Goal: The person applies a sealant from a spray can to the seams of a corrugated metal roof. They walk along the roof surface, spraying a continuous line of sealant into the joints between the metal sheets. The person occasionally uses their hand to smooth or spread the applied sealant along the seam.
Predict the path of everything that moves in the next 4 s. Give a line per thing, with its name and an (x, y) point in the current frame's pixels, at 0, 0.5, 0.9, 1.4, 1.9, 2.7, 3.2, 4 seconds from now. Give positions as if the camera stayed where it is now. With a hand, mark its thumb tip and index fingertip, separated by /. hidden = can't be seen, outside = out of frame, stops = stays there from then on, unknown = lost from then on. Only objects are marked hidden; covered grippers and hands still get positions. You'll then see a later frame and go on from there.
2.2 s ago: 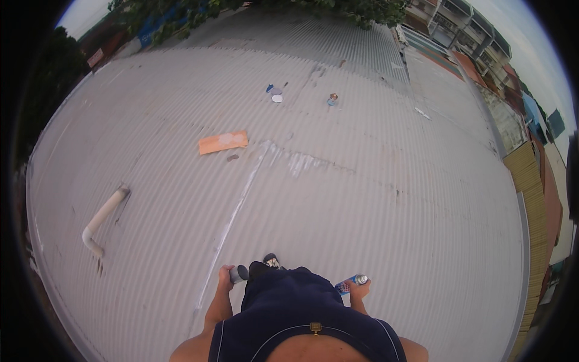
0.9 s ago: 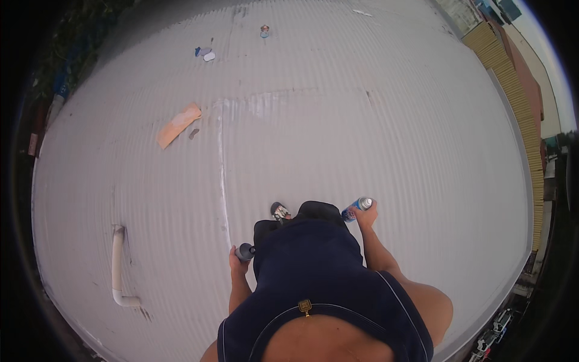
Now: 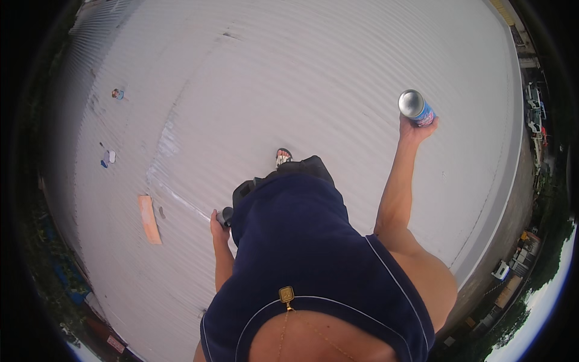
blue spray can: (418, 109) (469, 161) (469, 114) (494, 76) (486, 21) outside outside (453, 5)
gray spray can cap: (225, 216) (225, 166) (267, 95) (294, 67) (315, 70) (341, 107) (334, 123) (285, 47)
left hand: (213, 210)/(222, 210) (218, 151)/(221, 156) (266, 78)/(264, 85) (294, 51)/(289, 58) (307, 55)/(305, 63) (328, 99)/(331, 105) (319, 116)/(322, 121) (292, 30)/(290, 39)
right hand: (436, 117)/(426, 104) (482, 162)/(480, 158) (490, 116)/(485, 113) (507, 78)/(503, 75) (495, 22)/(488, 18) outside outside (457, 0)/(453, 1)

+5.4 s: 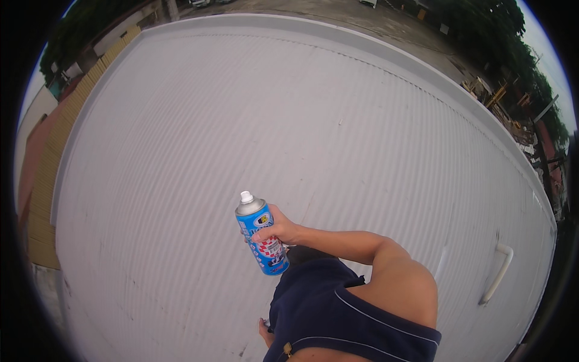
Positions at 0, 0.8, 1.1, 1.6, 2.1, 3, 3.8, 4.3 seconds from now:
blue spray can: (262, 235) (304, 188) (310, 191) (335, 184) (358, 191) (427, 172) (449, 220) (414, 252)
gray spray can cap: (267, 324) (271, 324) (268, 322) (266, 320) (272, 323) (265, 289) (254, 262) (250, 276)
left hand: (258, 319)/(265, 320) (261, 319)/(267, 320) (260, 316)/(267, 317) (258, 312)/(264, 314) (262, 315)/(270, 317) (257, 279)/(261, 284) (253, 249)/(253, 253) (254, 262)/(252, 266)
right hand: (256, 224)/(247, 212) (311, 172)/(296, 173) (313, 179)/(306, 173) (340, 178)/(325, 167) (366, 178)/(349, 171) (440, 165)/(427, 154) (462, 221)/(454, 210) (428, 247)/(423, 238)

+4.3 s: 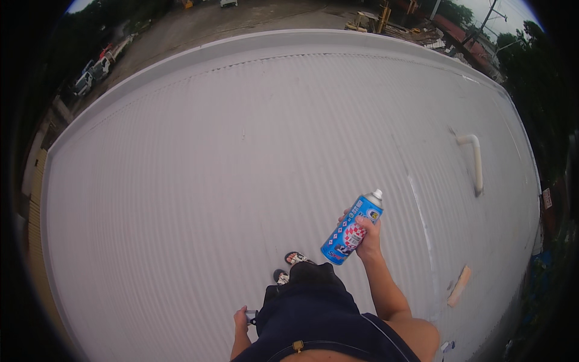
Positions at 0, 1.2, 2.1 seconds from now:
blue spray can: (352, 228) (368, 187) (370, 180)
gray spray can cap: (251, 318) (230, 254) (350, 173)
left hand: (245, 306)/(247, 308) (230, 242)/(231, 242) (345, 159)/(350, 165)
right hand: (362, 217)/(356, 207) (375, 176)/(374, 171) (366, 180)/(370, 164)

